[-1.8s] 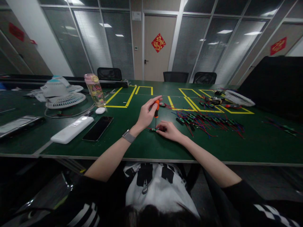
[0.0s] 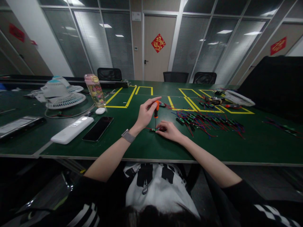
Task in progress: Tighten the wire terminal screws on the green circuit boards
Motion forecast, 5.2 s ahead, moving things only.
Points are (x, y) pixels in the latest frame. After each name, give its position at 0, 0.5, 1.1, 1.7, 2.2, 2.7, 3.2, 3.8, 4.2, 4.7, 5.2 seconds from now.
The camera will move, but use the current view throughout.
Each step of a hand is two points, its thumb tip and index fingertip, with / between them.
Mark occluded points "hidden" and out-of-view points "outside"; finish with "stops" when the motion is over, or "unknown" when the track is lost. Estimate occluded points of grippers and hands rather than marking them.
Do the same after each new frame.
left hand: (157, 103)/(162, 98) (158, 104)/(162, 99) (159, 104)/(162, 98) (159, 104)/(164, 99) (160, 104)/(165, 99) (161, 105)/(163, 99) (162, 107)/(164, 100) (159, 103)/(164, 99) (159, 103)/(163, 97) (161, 105)/(163, 99) (161, 105)/(164, 100)

